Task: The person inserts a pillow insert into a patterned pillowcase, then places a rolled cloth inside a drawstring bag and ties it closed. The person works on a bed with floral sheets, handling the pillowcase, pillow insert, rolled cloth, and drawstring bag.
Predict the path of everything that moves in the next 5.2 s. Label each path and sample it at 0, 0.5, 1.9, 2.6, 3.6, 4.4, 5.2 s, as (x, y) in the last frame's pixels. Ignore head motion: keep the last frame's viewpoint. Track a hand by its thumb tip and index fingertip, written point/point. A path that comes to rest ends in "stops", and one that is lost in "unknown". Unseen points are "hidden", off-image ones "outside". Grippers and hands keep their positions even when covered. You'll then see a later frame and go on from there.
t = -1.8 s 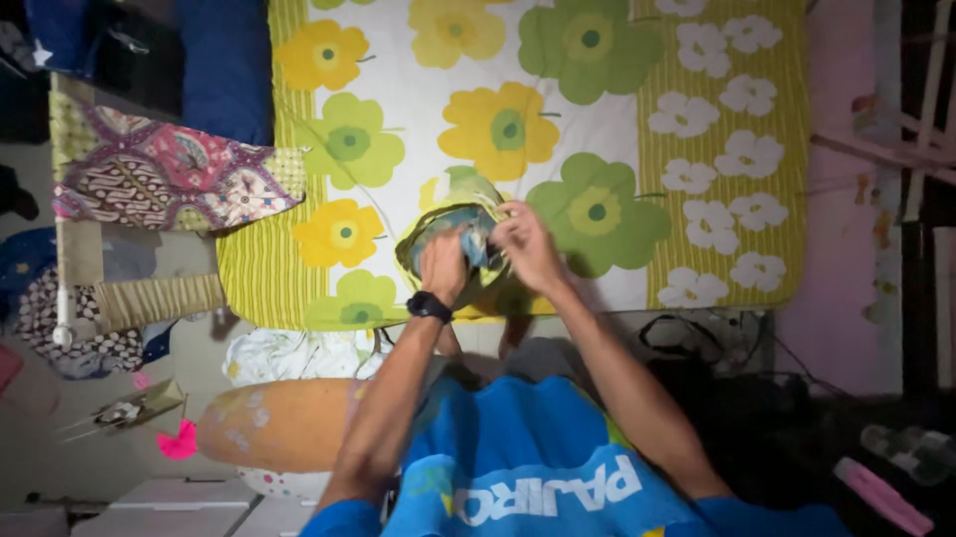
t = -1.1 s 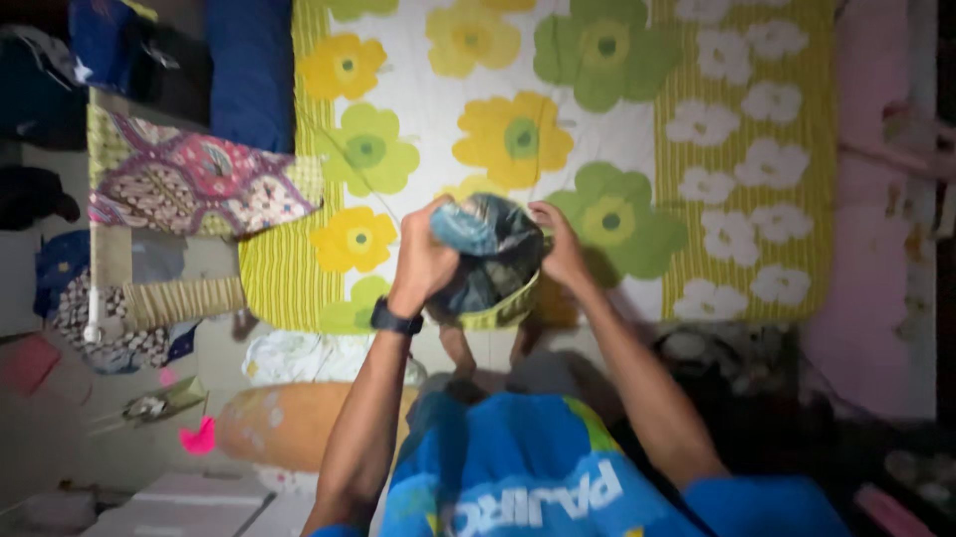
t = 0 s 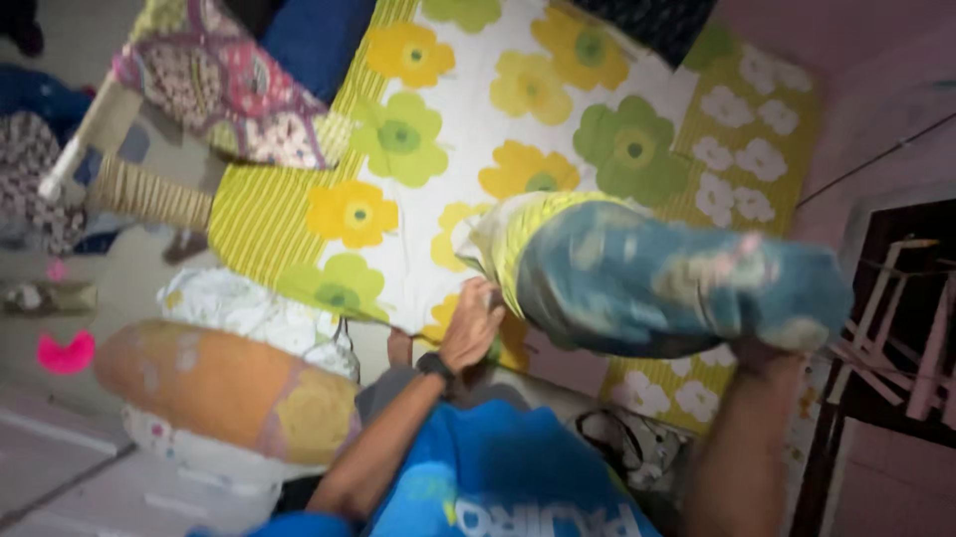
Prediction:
blue patterned bolster insert: (672, 283) (592, 281) (583, 213) (573, 188) stops
yellow-green floral bolster cover: (515, 239) (499, 229) (510, 228) (484, 249) (204, 212) outside (142, 149)
left hand: (498, 293)/(490, 264) (545, 284)/(555, 233) (483, 251)/(474, 230) (449, 321)/(445, 314) (226, 243)/(216, 228) outside outside
right hand: (729, 267)/(744, 250) (615, 271)/(623, 237) (632, 221)/(651, 213) (495, 250)/(499, 233) (244, 263)/(196, 170) outside outside

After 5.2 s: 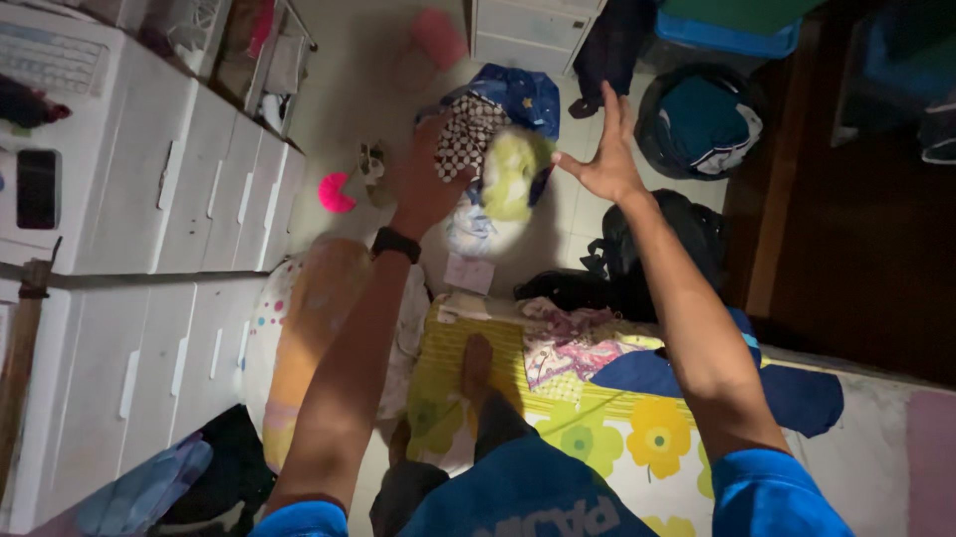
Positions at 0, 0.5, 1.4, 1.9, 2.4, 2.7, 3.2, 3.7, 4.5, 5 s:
orange bolster with purple drawstring end: (311, 351) (311, 351) (311, 351) (311, 351) (332, 362) (365, 401) outside outside (290, 361) (275, 375)
left hand: (470, 174)/(446, 114) (455, 194)/(425, 138) (313, 472)/(303, 443) (296, 438)/(278, 416) (310, 405)/(303, 395) (325, 420)/(334, 414) outside outside outside/(204, 507) outside/(291, 527)
right hand: (556, 162)/(610, 85) (539, 204)/(588, 129) (334, 461)/(344, 437) (323, 432)/(348, 405) (338, 434)/(355, 416) (386, 506)/(378, 495) outside outside outside outside

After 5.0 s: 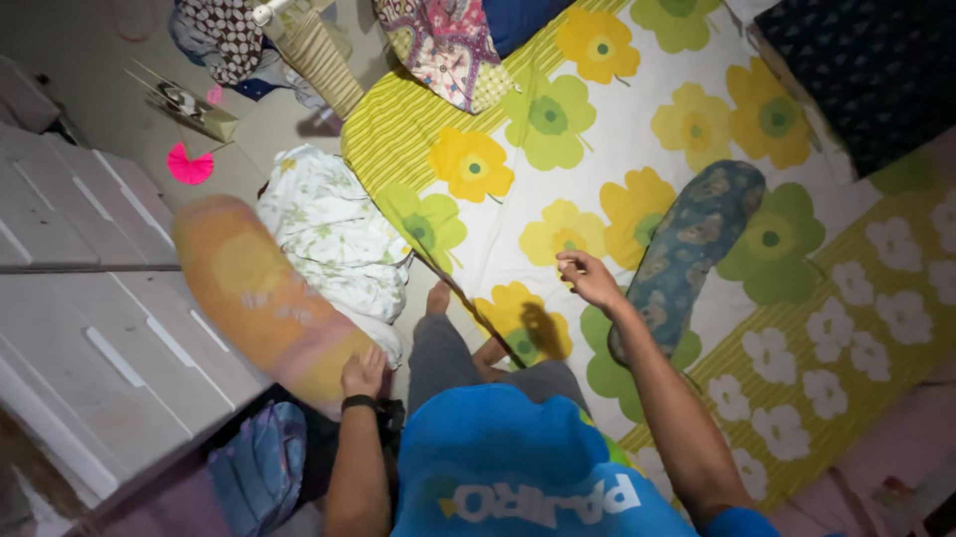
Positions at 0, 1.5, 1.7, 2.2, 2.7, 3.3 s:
orange bolster with purple drawstring end: (276, 306) (251, 285) stops
pink batik patterned pillowcase: (441, 48) outside outside (566, 184) (622, 276) (598, 301)
left hand: (360, 334)/(362, 330) outside outside (541, 119)/(526, 69) (608, 242)/(616, 218) (638, 255)/(644, 273)
right hand: (563, 263)/(560, 256) (519, 184)/(523, 167) (556, 164)/(542, 164) (618, 290)/(602, 274) (670, 290)/(675, 269) (635, 268)/(640, 270)

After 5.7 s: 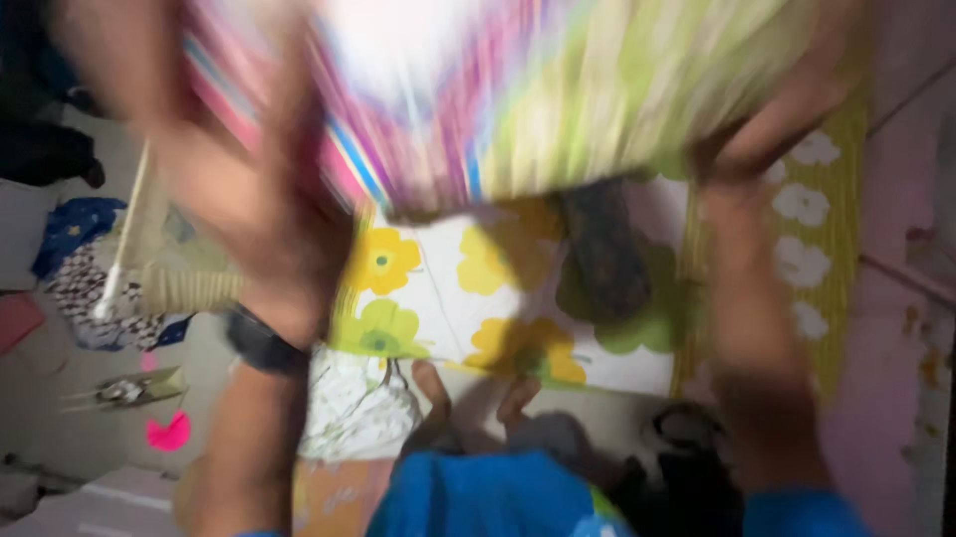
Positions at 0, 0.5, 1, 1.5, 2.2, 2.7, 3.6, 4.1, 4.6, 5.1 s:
blue patterned bolster insert: (605, 246) (605, 246) (603, 233) (551, 296) (541, 287) (525, 287) (532, 290) (524, 288) (530, 296) (531, 300)
pink batik patterned pillowcase: (493, 97) (447, 186) (460, 218) (460, 218) (454, 231) (458, 215) (467, 221) (463, 215) (474, 215) (469, 230)
left hand: (297, 91)/(285, 37) (440, 258)/(445, 240) (463, 295)/(464, 278) (517, 277)/(490, 272) (455, 260)/(451, 241) (458, 241)/(457, 246) (470, 245)/(470, 248) (470, 241)/(466, 245) (480, 243)/(479, 245) (425, 234)/(435, 238)
right hand: (701, 17)/outside (528, 239)/(524, 203) (599, 246)/(619, 228) (595, 346)/(596, 326) (511, 249)/(526, 224) (500, 279)/(503, 257) (522, 273)/(530, 249) (488, 295)/(481, 255) (483, 295)/(481, 260) (499, 288)/(497, 257)

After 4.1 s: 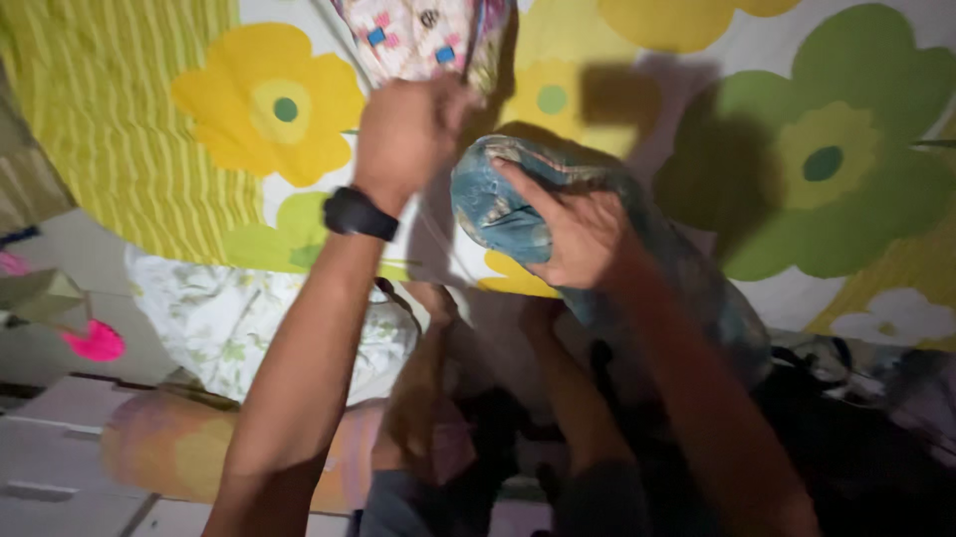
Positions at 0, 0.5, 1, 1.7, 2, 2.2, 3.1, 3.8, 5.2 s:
blue patterned bolster insert: (620, 254) (625, 249) (630, 279) (610, 284) (609, 324) (563, 294) (518, 64) (474, 210) (553, 99)
pink batik patterned pillowcase: (426, 42) (462, 55) (468, 87) (484, 67) (564, 112) (607, 49) outside outside outside
left hand: (469, 96)/(460, 103) (498, 110)/(496, 114) (343, 67)/(373, 76) (558, 166)/(576, 142) (592, 296)/(605, 285) (440, 197)/(429, 129) (398, 102)/(374, 56) (298, 74)/(319, 60) (437, 267)/(420, 247)
right hand: (518, 254)/(502, 155) (506, 233)/(501, 142) (547, 233)/(547, 146) (570, 240)/(575, 190) (606, 170)/(617, 127) (704, 68)/(728, 0) (330, 387)/(271, 247) (758, 108)/(846, 22) (590, 152)/(618, 123)

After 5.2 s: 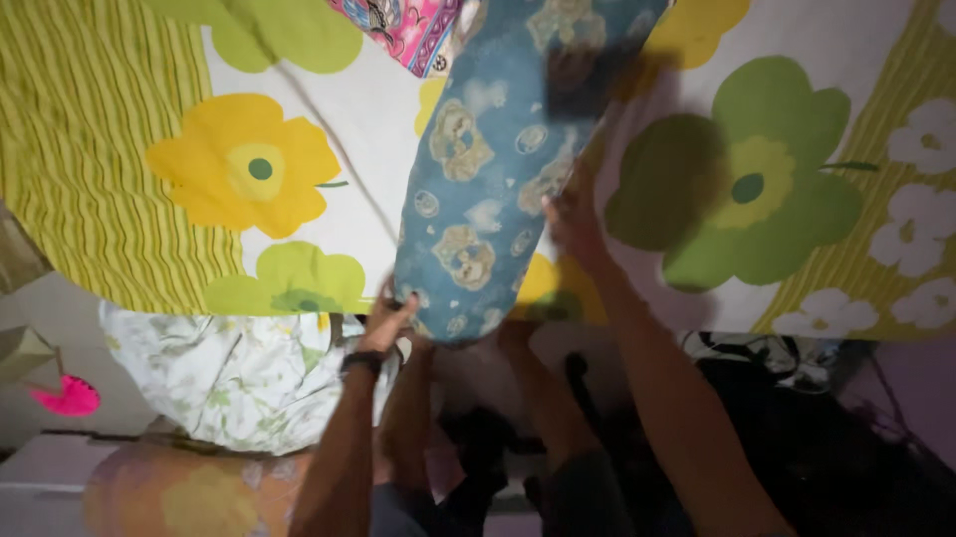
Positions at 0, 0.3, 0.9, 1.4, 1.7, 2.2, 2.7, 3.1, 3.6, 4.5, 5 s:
blue patterned bolster insert: (508, 149) (537, 120) (654, 123) (700, 60) (619, 109) (610, 124) (693, 126) (561, 257) outside outside (511, 47)
pink batik patterned pillowcase: (411, 30) (411, 30) outside outside outside outside outside outside hidden hidden (357, 131)
left hand: (413, 305)/(396, 285) (476, 307)/(459, 301) (596, 196)/(621, 200) (496, 41)/(497, 39) outside (542, 46)/(544, 45) outside (405, 59)/(437, 31) unknown
right hand: (545, 193)/(568, 165) (547, 237)/(551, 221) outside outside outside outside (737, 21)/(728, 17) (617, 164)/(605, 151) (806, 287)/(811, 184) unknown

